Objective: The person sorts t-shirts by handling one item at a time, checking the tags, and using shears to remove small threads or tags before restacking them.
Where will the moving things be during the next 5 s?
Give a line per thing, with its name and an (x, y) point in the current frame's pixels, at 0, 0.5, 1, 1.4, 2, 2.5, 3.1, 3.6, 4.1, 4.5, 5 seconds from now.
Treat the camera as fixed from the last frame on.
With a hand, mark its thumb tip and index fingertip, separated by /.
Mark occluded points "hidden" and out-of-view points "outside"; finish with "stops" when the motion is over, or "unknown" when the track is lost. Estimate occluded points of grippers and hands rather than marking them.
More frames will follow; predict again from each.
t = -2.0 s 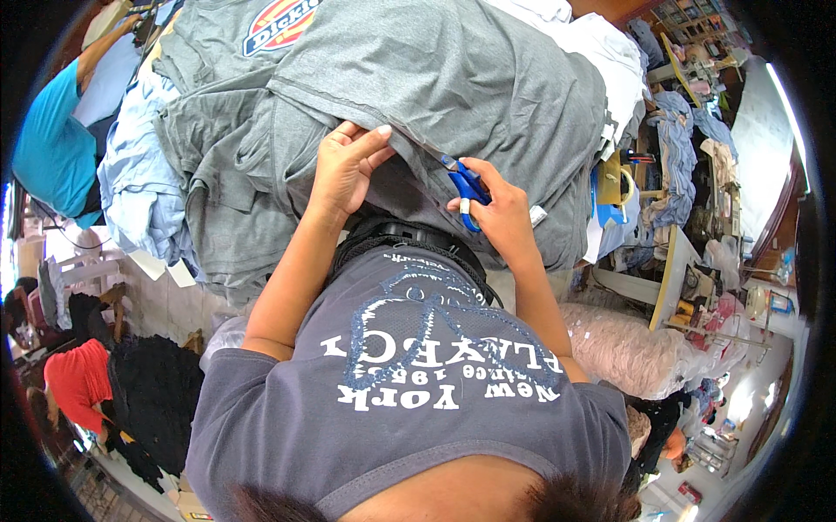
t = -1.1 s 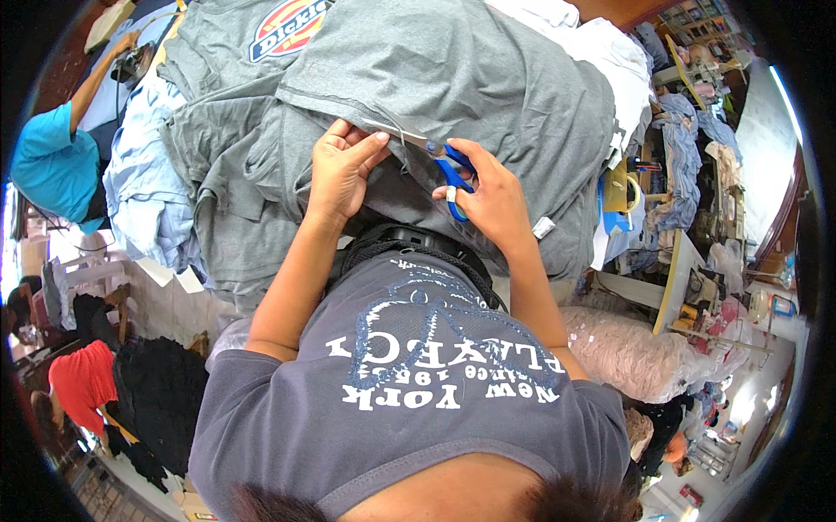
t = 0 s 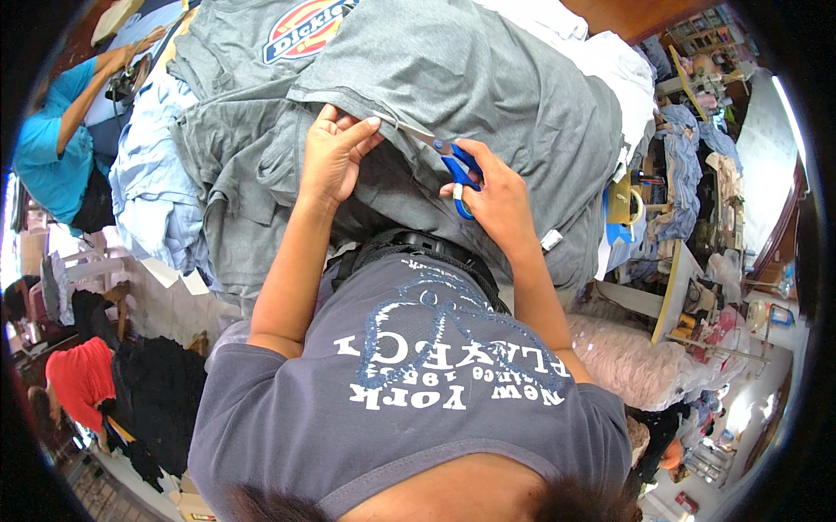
blue-handled scissors: (451, 158) (440, 150) (430, 142) (434, 143) (428, 137) (422, 130) (418, 124) (407, 118) (401, 114) (433, 113) (537, 252)
gray Dickies sleeveless shirt: (460, 81) (454, 75) (451, 73) (452, 70) (448, 69) (445, 65) (444, 61) (441, 59) (437, 57) (441, 62) (458, 114)
left hand: (378, 121)/(366, 98) (378, 121)/(364, 95) (381, 126)/(364, 96) (358, 109)/(343, 84) (349, 104)/(325, 76) (351, 104)/(322, 73) (346, 101)/(323, 76) (340, 97)/(314, 71) (347, 102)/(316, 69) (330, 97)/(307, 73) (296, 103)/(282, 66)
right hand: (451, 189)/(467, 146) (437, 184)/(455, 139) (429, 175)/(445, 129) (436, 172)/(450, 131) (428, 169)/(443, 128) (420, 166)/(436, 122) (419, 154)/(431, 113) (413, 146)/(417, 105) (420, 138)/(414, 96) (423, 149)/(445, 103) (519, 259)/(547, 247)

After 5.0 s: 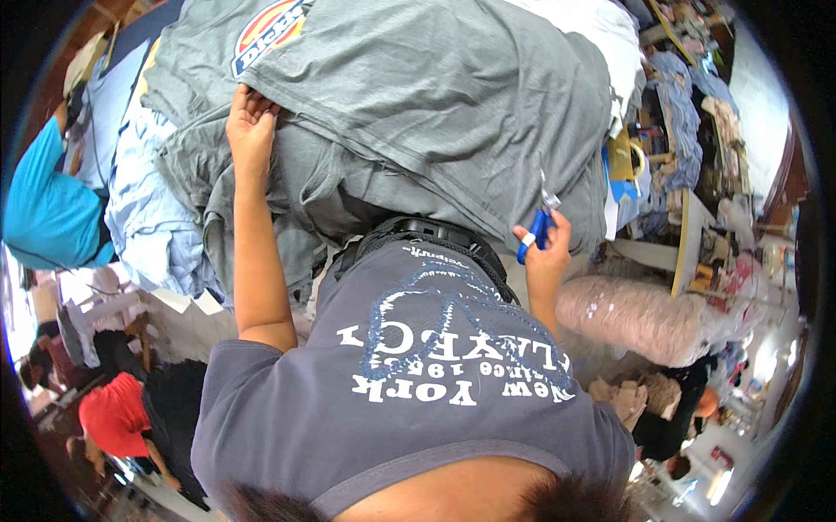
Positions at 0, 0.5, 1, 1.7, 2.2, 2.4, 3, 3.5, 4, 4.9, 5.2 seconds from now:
blue-handled scissors: (541, 219) (677, 256) (647, 209) (605, 201) (601, 189) hidden hidden hidden hidden hidden hidden
gray Dickies sleeveless shirt: (438, 91) (482, 124) (462, 112) (483, 116) (468, 107) (456, 106) (448, 113) (449, 129) (455, 124) (494, 105) (567, 88)
left hand: (272, 111)/(251, 78) (240, 100)/(243, 98) (296, 76)/(295, 64) (462, 138)/(483, 116) (516, 138)/(531, 114) (504, 127)/(502, 105) (424, 146)/(431, 142) (415, 189)/(422, 183) (410, 202)/(429, 194) (442, 207)/(454, 201) (543, 148)/(528, 98)
right hand: (524, 229)/(550, 213) (665, 267)/(669, 244) (640, 202)/(661, 206) (602, 216)/(619, 205) (616, 192)/(618, 186) (585, 171)/(593, 161) (578, 161)/(586, 158) (581, 153)/(584, 157) (581, 179)/(583, 180) (557, 98)/(547, 69) (650, 172)/(630, 110)

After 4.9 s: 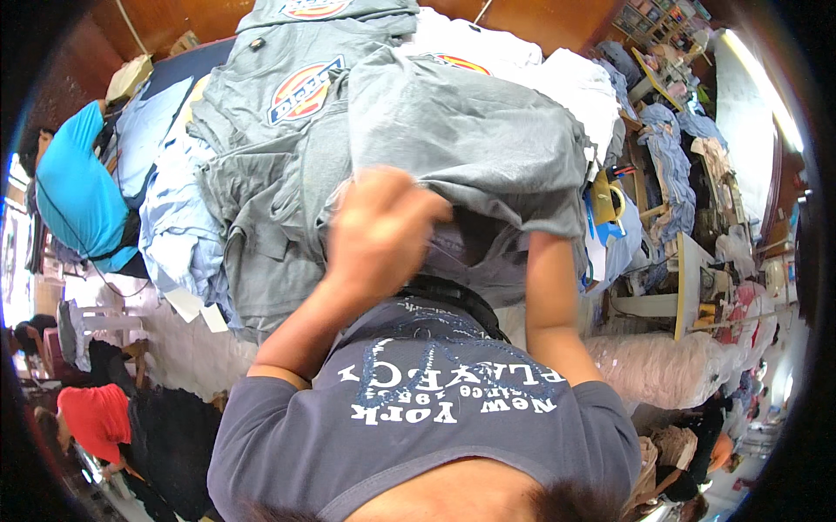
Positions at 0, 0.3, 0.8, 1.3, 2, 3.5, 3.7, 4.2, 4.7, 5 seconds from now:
gray Dickies sleeveless shirt: (464, 144) (512, 119) (476, 200) (446, 203) (511, 374) (511, 344) (521, 347) (508, 345) (464, 324) (445, 327)
left hand: (423, 218)/(431, 209) (501, 170)/(479, 127) (459, 205)/(447, 160) (307, 113)/(297, 76) (506, 347)/(520, 339) (480, 313)/(500, 257) (521, 340)/(518, 313) (555, 323)/(562, 351) (379, 279)/(397, 289) (356, 280)/(381, 298)
right hand: (516, 136)/(511, 117) (587, 168)/(567, 128) (554, 209)/(541, 182) (525, 225)/(520, 202) (581, 332)/(569, 311) (520, 312)/(537, 326) (552, 305)/(550, 302) (522, 352)/(501, 343) (553, 327)/(549, 320) (517, 337)/(504, 338)

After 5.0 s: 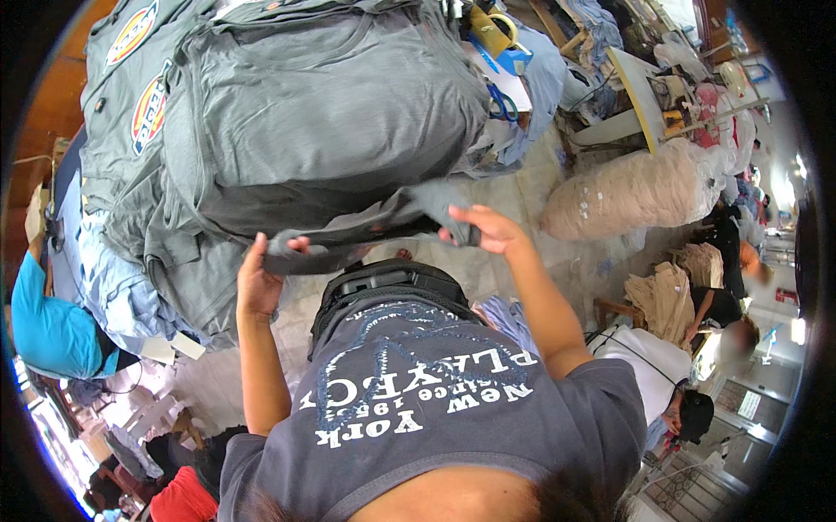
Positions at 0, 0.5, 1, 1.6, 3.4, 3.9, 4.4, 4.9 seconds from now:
gray Dickies sleeveless shirt: (372, 232) (311, 174) (326, 127) (301, 119) (317, 114) (320, 118) (312, 109) (336, 139)
left hand: (260, 235)/(293, 238) (90, 197)/(113, 150) (180, 62)/(196, 61) (172, 115)/(184, 105) (216, 53)/(195, 60) (209, 77)/(203, 85) (194, 98)/(187, 79) (192, 193)/(164, 172)
right hand: (459, 207)/(448, 214) (577, 39)/(553, 26) outside/(428, 3) (419, 19)/(373, 43) (378, 1)/outside (378, 5)/outside outside/(425, 7) (525, 74)/(524, 67)

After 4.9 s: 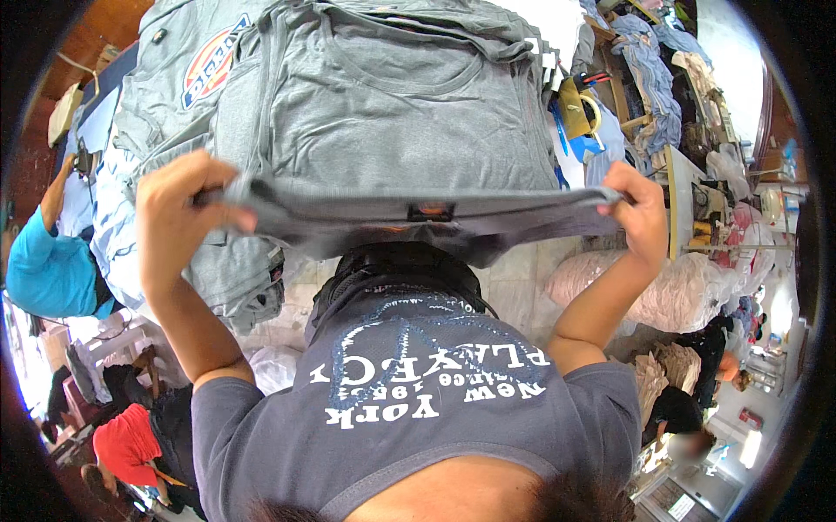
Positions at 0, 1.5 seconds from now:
gray Dickies sleeveless shirt: (425, 222) (394, 147)
left hand: (251, 216)/(221, 178) (295, 34)/(286, 24)
right hand: (606, 200)/(607, 193) (509, 39)/(510, 34)

